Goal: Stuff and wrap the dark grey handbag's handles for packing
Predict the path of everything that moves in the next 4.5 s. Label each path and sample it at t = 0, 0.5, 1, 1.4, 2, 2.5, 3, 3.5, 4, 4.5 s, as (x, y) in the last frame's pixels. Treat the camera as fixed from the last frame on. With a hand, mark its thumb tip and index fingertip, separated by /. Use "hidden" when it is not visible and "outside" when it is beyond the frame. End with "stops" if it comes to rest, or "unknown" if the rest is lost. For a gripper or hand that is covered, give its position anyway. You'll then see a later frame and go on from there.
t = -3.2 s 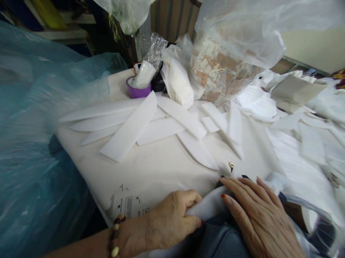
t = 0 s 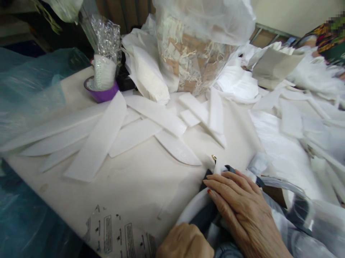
dark grey handbag: (253, 229) (254, 226) (257, 234) outside outside outside hidden hidden hidden hidden
white foam strip with tapered end: hidden hidden hidden (192, 201) (154, 198) (122, 189) stops
right hand: (215, 193)/(203, 184) (218, 192)/(203, 185) (218, 193)/(204, 186) (217, 195)/(206, 177) (221, 203)/(209, 200) outside unknown

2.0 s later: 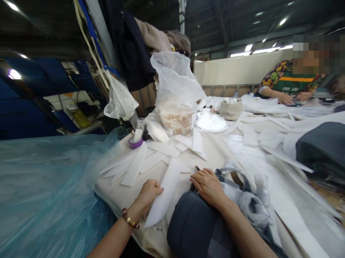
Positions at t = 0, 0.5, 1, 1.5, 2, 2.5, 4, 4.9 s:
dark grey handbag: (216, 219) (217, 215) (210, 221) (220, 233) (226, 237) (225, 235) (229, 251) (227, 248)
white foam strip with tapered end: (165, 192) (150, 185) stops
left hand: (161, 190)/(160, 192) (186, 235)/(186, 226) (193, 229)/(203, 221) (209, 231)/(204, 235) (210, 237)/(206, 237) outside/(210, 256) (211, 235)/(232, 242) outside
right hand: (193, 177)/(190, 181) (196, 222)/(187, 193) (215, 220)/(224, 243) (223, 229)/(230, 249) (234, 235)/(239, 257) (231, 232)/(234, 254) outside/(232, 240) outside/(225, 252)

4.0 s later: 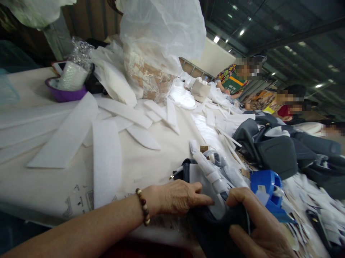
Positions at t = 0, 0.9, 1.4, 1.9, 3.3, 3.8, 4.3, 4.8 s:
dark grey handbag: (216, 214) (215, 212) (217, 216) (217, 215) (216, 220) (216, 221) (215, 217) (199, 180)
left hand: (192, 202)/(210, 203) (201, 227)/(209, 228) (202, 231)/(205, 218) (207, 211)/(203, 206) (211, 226)/(203, 224) (209, 247)/(213, 233) unknown
right hand: (242, 225)/(232, 209) (238, 224)/(229, 222) unknown

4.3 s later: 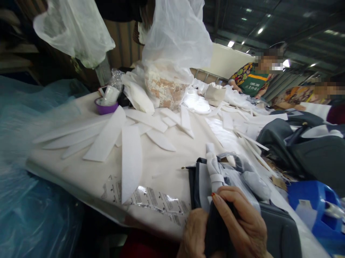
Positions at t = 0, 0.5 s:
dark grey handbag: (232, 215) (215, 181)
right hand: (217, 198)/(217, 203) (179, 172)/(181, 178)

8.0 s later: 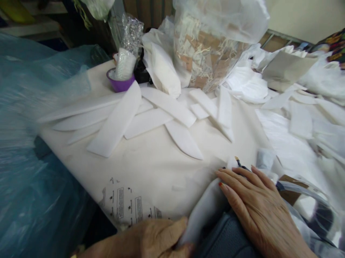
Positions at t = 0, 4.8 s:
dark grey handbag: (253, 229) outside
left hand: outside/(192, 250) outside
right hand: (224, 187)/(213, 176) outside

